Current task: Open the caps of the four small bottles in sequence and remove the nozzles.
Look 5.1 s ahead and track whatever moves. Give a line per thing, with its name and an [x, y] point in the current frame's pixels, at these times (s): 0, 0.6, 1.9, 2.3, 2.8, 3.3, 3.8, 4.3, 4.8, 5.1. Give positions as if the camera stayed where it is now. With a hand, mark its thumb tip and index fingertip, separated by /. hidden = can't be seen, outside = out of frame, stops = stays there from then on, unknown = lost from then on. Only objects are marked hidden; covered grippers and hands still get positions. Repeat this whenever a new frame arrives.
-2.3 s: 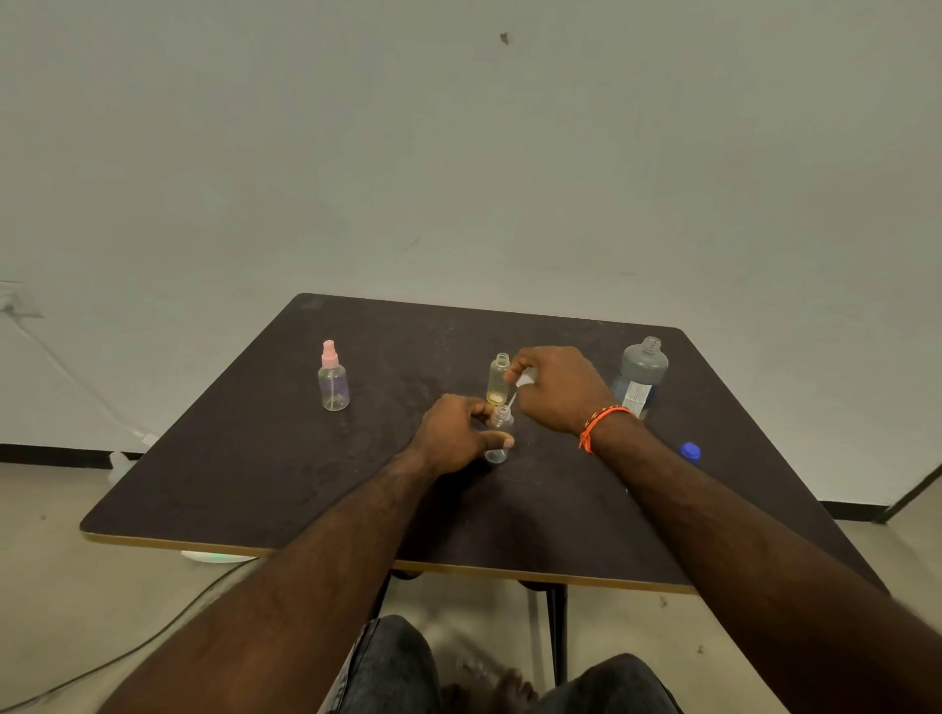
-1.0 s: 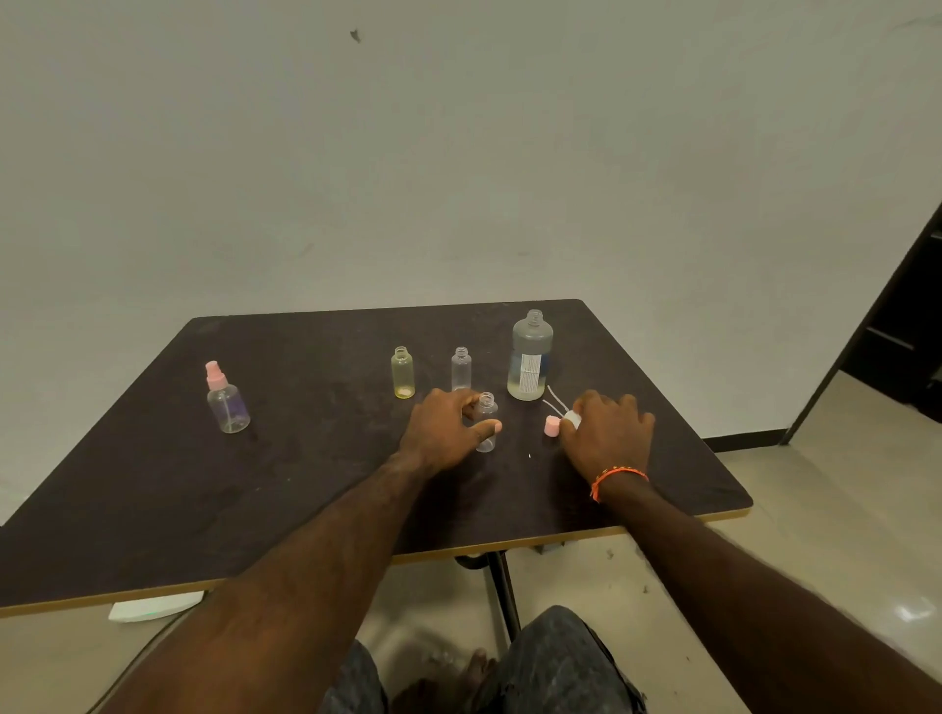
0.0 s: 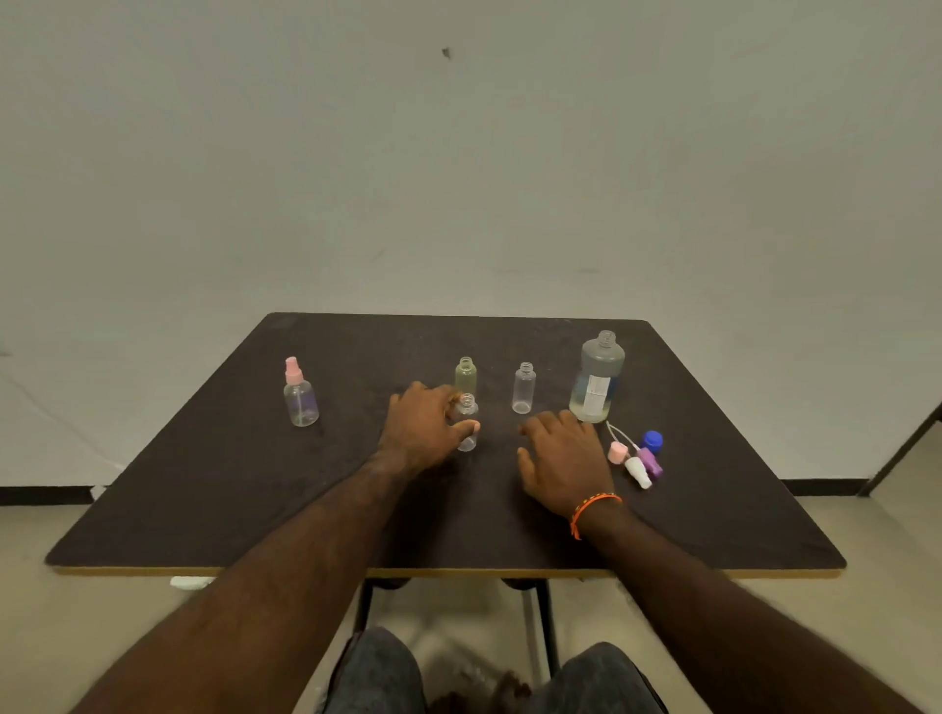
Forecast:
small clear bottle: [467, 423] [418, 379] stops
small bottle with purple label: [300, 402] [300, 402] [393, 423] [477, 452] [475, 452] [474, 453] [473, 454] [475, 446] [510, 452] [518, 452]
pink spray nozzle: [293, 371] [293, 371] [392, 390] [479, 414] [476, 412] [473, 417] [476, 414] [498, 384] [634, 435] [644, 455]
left hand: [477, 421]/[459, 402] [420, 382]/[409, 360] [413, 417]/[400, 404] [492, 444]/[483, 418] [488, 446]/[477, 419] [483, 445]/[474, 417] [485, 439]/[481, 427] [489, 443]/[480, 432] [524, 441]/[506, 424] [532, 443]/[516, 419]
right hand: [520, 448]/[523, 429] [448, 411]/[455, 405] [449, 425]/[449, 409] [482, 414]/[482, 395] [474, 413]/[471, 414] [459, 432]/[463, 412] [470, 422]/[476, 402] [491, 387]/[494, 384] [628, 435]/[637, 429] [638, 447]/[647, 443]

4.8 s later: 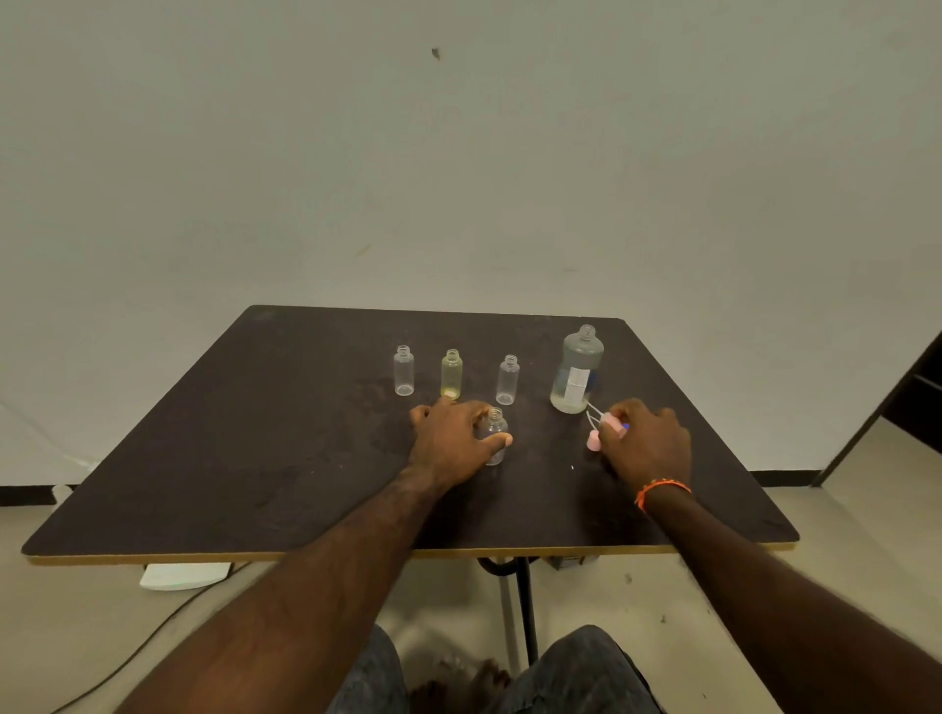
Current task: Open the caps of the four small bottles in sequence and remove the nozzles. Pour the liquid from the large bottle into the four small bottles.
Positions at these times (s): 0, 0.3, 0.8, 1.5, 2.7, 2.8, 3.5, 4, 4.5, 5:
small bottle with purple label: [495, 439] [502, 439] [502, 437] [427, 418] [441, 415] stops
pink spray nozzle: [611, 423] [619, 441] [617, 446] stops
large clear labeled bottle: [577, 369] [577, 369] [577, 369] [577, 369] [577, 369] [577, 369] [577, 369] [571, 380] [530, 403] [520, 410]
left hand: [509, 428]/[491, 412] [516, 430]/[500, 408] [516, 430]/[500, 408] [434, 409]/[416, 396] [452, 421]/[437, 394] [460, 423]/[438, 380] [576, 384]/[553, 329] [575, 387]/[563, 350] [532, 411]/[517, 364] [485, 397]/[468, 349]
right hand: [605, 422]/[614, 416] [614, 434]/[622, 430] [618, 439]/[624, 439] [475, 434]/[472, 415] [479, 408]/[469, 399] [488, 408]/[479, 398] [583, 388]/[607, 340] [569, 392]/[579, 359] [528, 414]/[536, 375] [510, 428]/[527, 379]

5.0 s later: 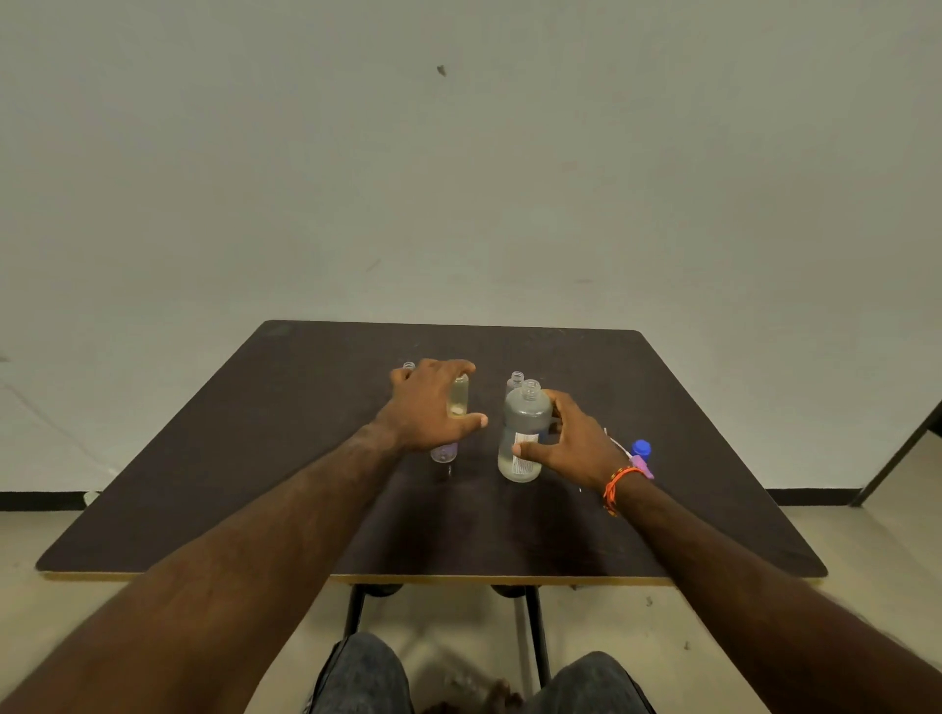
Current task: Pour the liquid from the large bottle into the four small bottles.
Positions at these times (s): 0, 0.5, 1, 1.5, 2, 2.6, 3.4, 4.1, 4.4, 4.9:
small bottle with purple label: [443, 449] [445, 438] [421, 451] stops
large clear labeled bottle: [524, 431] [524, 430] [481, 425] [474, 435] [472, 433] [475, 433] stops
left hand: [487, 418]/[472, 368] [454, 446]/[436, 431] [428, 457]/[414, 440] [426, 463]/[417, 448] [426, 462]/[416, 451] [428, 462]/[417, 450] [431, 462]/[423, 445] stops
right hand: [513, 450]/[533, 398] [501, 439]/[535, 397] [470, 453]/[484, 393] [469, 463]/[470, 398] [469, 460]/[465, 398] [476, 460]/[470, 398] [480, 458]/[470, 396] [481, 454]/[471, 394] stops

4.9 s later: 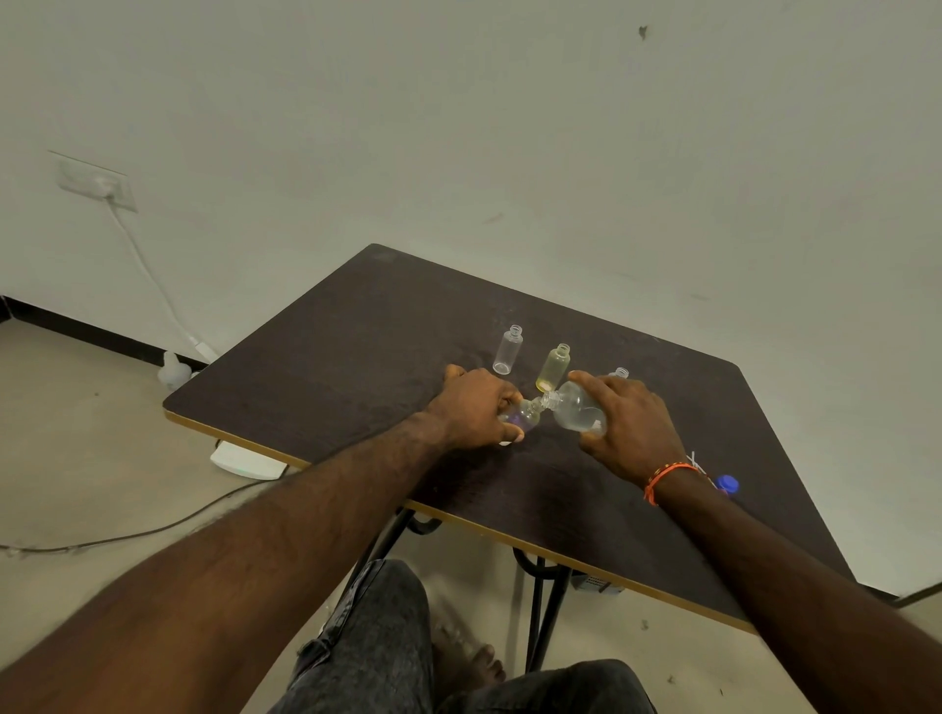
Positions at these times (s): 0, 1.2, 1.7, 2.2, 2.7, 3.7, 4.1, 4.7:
small bottle with purple label: [521, 417] [519, 416] [518, 416] [519, 416] [520, 415] [519, 416] [512, 417] [484, 388]
left hand: [524, 428]/[519, 405] [523, 428]/[518, 403] [523, 427]/[517, 401] [522, 426]/[515, 407] [522, 426]/[514, 408] [521, 425]/[515, 406] [518, 426]/[508, 402] [492, 395]/[481, 374]
right hand: [579, 434]/[580, 373] [577, 432]/[576, 370] [577, 431]/[576, 369] [576, 437]/[580, 376] [576, 433]/[578, 372] [575, 433]/[577, 372] [563, 442]/[576, 386] [572, 417]/[617, 380]

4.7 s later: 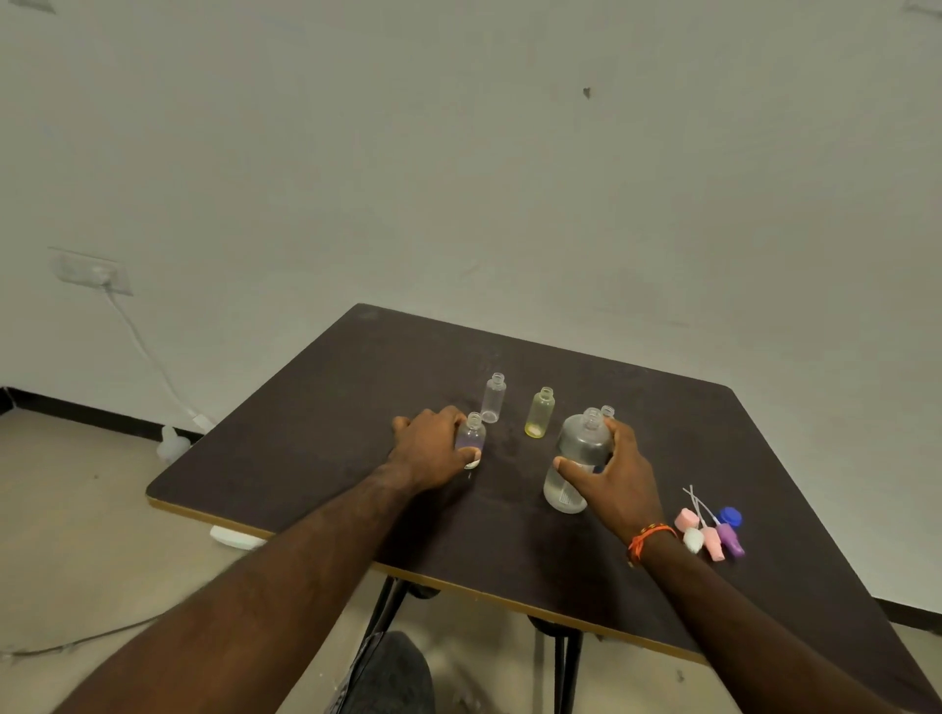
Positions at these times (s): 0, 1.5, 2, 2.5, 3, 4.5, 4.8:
small bottle with purple label: [469, 440] [451, 422] stops
large clear labeled bottle: [578, 461] [644, 468] [645, 466] [601, 462] [597, 471] [601, 466] [602, 461]
small clear bottle: [606, 414] [606, 414] [610, 444] [535, 469] [542, 468] stops
left hand: [477, 447]/[465, 426] [612, 443]/[599, 392] [614, 446]/[605, 426] [546, 475]/[536, 445] [552, 479]/[545, 444] stops
right hand: [557, 463]/[599, 420] [623, 483]/[667, 439] [620, 469]/[657, 431] [591, 490]/[607, 428] [590, 499]/[600, 437] [596, 497]/[599, 433] [598, 492]/[600, 428]

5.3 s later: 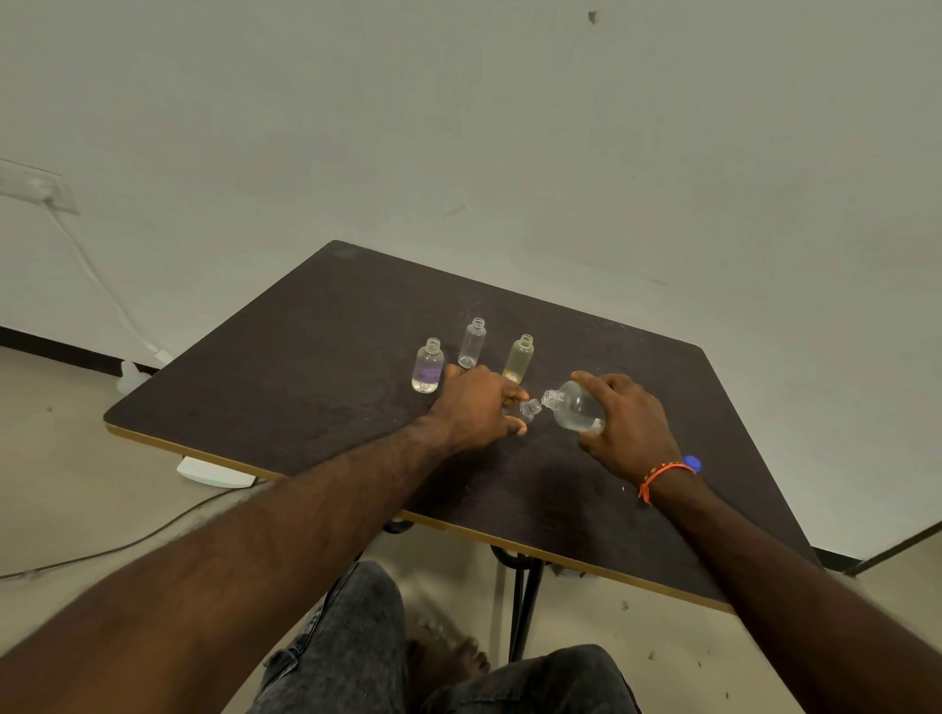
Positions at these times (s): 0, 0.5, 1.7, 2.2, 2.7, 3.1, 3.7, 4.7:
large clear labeled bottle: [578, 408] [580, 405] [579, 403] [572, 403] [577, 411] [576, 411] [559, 406] [600, 396]
small clear bottle: [521, 412] [519, 409] [518, 410] [514, 410] [491, 412] [447, 397] [398, 359] [397, 361]
left hand: [525, 423]/[523, 390] [524, 420]/[521, 388] [525, 420]/[520, 388] [522, 416]/[516, 388] [503, 407]/[492, 387] [459, 397]/[444, 381] [406, 362]/[391, 332] [544, 378]/[513, 336]
right hand: [576, 436]/[580, 375] [577, 433]/[582, 373] [578, 432]/[580, 371] [562, 431]/[577, 376] [557, 414]/[595, 374] [551, 417]/[597, 382] [535, 416]/[581, 378] [579, 405]/[618, 372]

